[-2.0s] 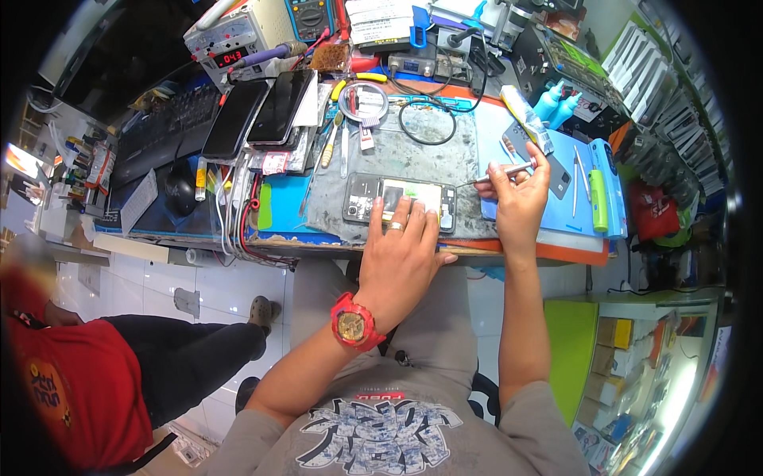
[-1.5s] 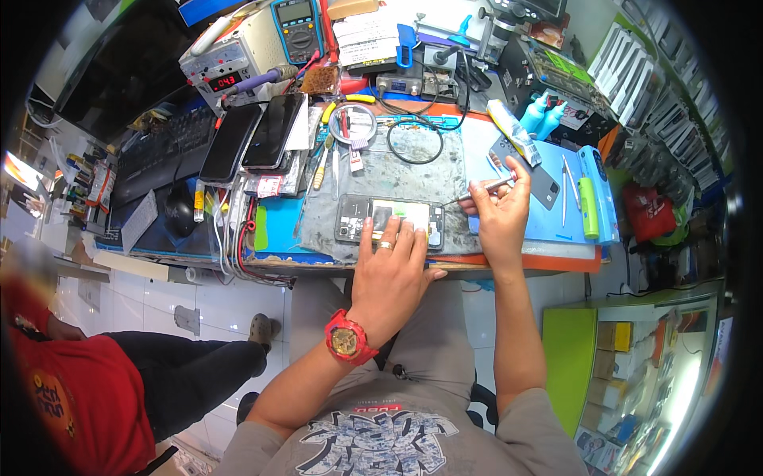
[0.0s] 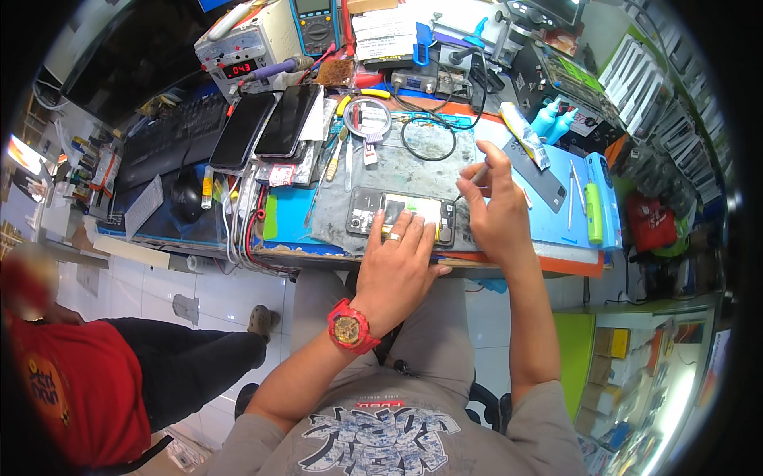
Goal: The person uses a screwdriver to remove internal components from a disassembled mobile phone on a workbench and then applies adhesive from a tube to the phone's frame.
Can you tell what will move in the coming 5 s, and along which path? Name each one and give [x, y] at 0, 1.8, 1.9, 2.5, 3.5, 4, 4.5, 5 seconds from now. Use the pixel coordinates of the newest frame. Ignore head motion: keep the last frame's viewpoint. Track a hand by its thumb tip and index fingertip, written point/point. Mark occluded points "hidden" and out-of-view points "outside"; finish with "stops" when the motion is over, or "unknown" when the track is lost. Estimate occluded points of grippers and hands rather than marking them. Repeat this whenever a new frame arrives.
silver precision screwdriver: [475, 180] [486, 218] [486, 217] [483, 219] [482, 219] [482, 224] [482, 232] [469, 230]
left hand: [444, 269]/[431, 224] [441, 274]/[429, 238] [441, 274]/[428, 238] [440, 279]/[431, 241] [437, 242]/[428, 242] [437, 242]/[426, 243] stops
right hand: [464, 182]/[476, 143] [477, 218]/[503, 184] [477, 218]/[503, 184] [474, 219]/[501, 183] [476, 219]/[504, 185] [472, 226]/[505, 190] [467, 237]/[503, 195] [457, 236]/[482, 190]

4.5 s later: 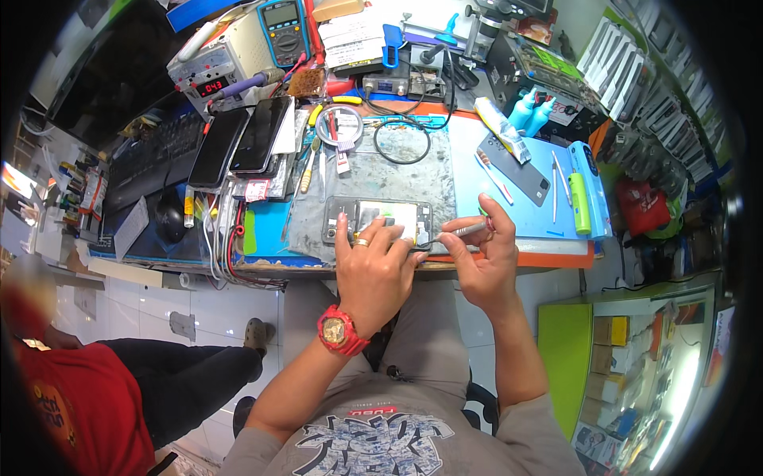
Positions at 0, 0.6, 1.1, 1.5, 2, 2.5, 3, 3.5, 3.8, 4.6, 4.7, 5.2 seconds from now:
silver precision screwdriver: [460, 233] [446, 233] [462, 219] [462, 220] [462, 220] [461, 219] [462, 221] [438, 237] [438, 232] [432, 230] [446, 213] [414, 159]
right hand: [446, 240]/[479, 194] [434, 240]/[455, 192] [451, 219]/[480, 180] [451, 220]/[479, 182] [450, 218]/[478, 181] [450, 215]/[477, 181] [450, 218]/[479, 183] [431, 247]/[426, 204] [432, 238]/[436, 191] [426, 236]/[431, 190] [435, 219]/[447, 174] [406, 159]/[422, 122]

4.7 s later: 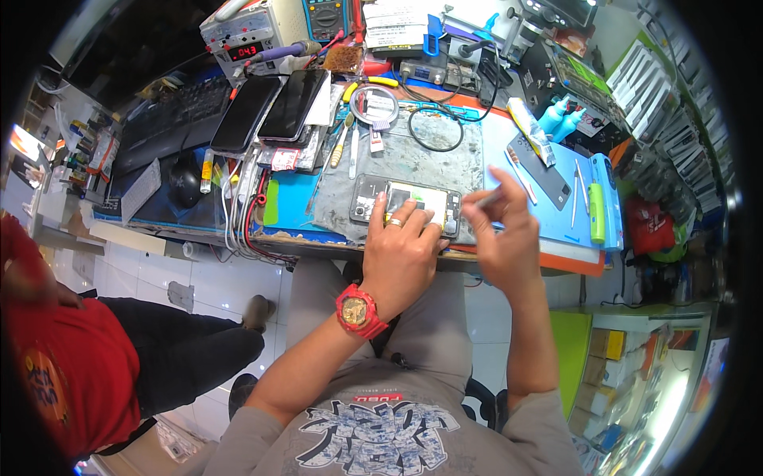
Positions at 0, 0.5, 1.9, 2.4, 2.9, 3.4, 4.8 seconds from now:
silver precision screwdriver: [479, 203] [450, 147] [494, 210] [487, 211] [488, 214] [489, 221] [494, 225]
right hand: [467, 208]/[485, 165] [442, 146]/[461, 113] [488, 208]/[509, 178] [481, 206]/[505, 176] [483, 209]/[510, 178] [477, 223]/[510, 184] [477, 228]/[513, 189]

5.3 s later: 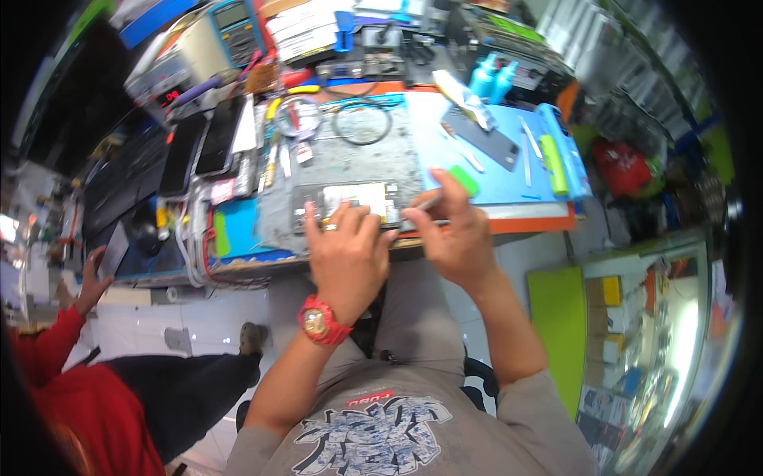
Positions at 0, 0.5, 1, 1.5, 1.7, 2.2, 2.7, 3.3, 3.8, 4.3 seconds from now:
silver precision screwdriver: [423, 207] [346, 163] hidden hidden hidden hidden hidden [416, 154] [376, 129] [377, 138]
left hand: [389, 235]/[380, 225] [342, 223]/[343, 195] [348, 208]/[340, 193] [339, 199]/[335, 175] [353, 206]/[351, 181] [353, 211]/[352, 188] [361, 222]/[360, 200] [393, 245]/[383, 212] [395, 276]/[386, 246] [351, 261]/[321, 231]
right hand: [409, 214]/[427, 167] [349, 219]/[348, 155] [325, 194]/[324, 150] [318, 180]/[312, 150] [327, 170]/[325, 145] [338, 161]/[328, 157] [331, 192]/[332, 146] [404, 159]/[428, 114] [368, 130]/[378, 96] [369, 140]/[381, 105]

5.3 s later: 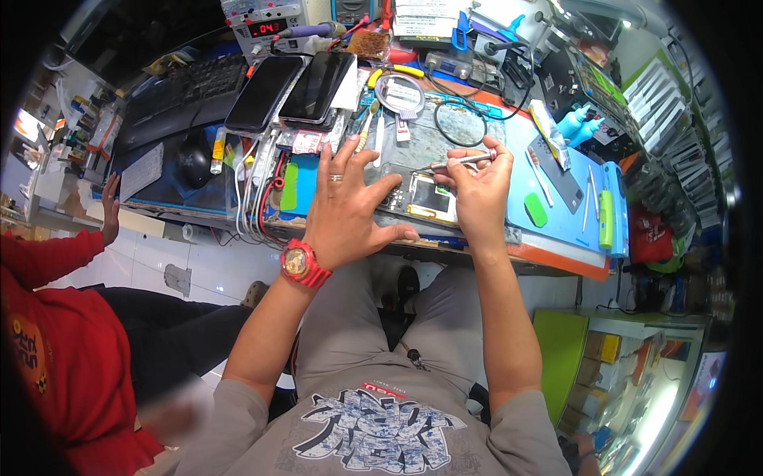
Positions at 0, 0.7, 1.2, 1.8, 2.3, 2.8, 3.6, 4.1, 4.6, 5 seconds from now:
silver precision screwdriver: hidden [422, 164] [424, 147] [417, 154] [491, 154] [470, 143] [454, 171] [450, 172] [422, 171] [424, 166]

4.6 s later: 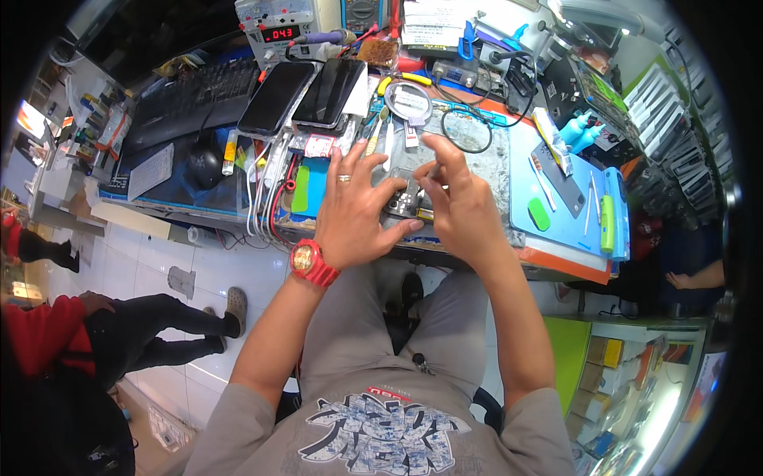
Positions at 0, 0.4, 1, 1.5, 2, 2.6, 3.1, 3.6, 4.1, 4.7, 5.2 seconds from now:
silver precision screwdriver: [429, 176] [430, 171] [450, 171] [469, 144] [469, 143] [462, 188] [456, 190] [439, 200] [429, 199] [428, 193] [499, 170]
right hand: [420, 182]/[429, 132] [419, 173]/[429, 126] [441, 172]/[460, 125] [458, 145]/[483, 110] [456, 143]/[481, 109] [451, 185]/[481, 151] [444, 190]/[473, 155] [429, 209]/[449, 160] [413, 207]/[422, 159] [418, 197]/[427, 148] [488, 166]/[515, 135]

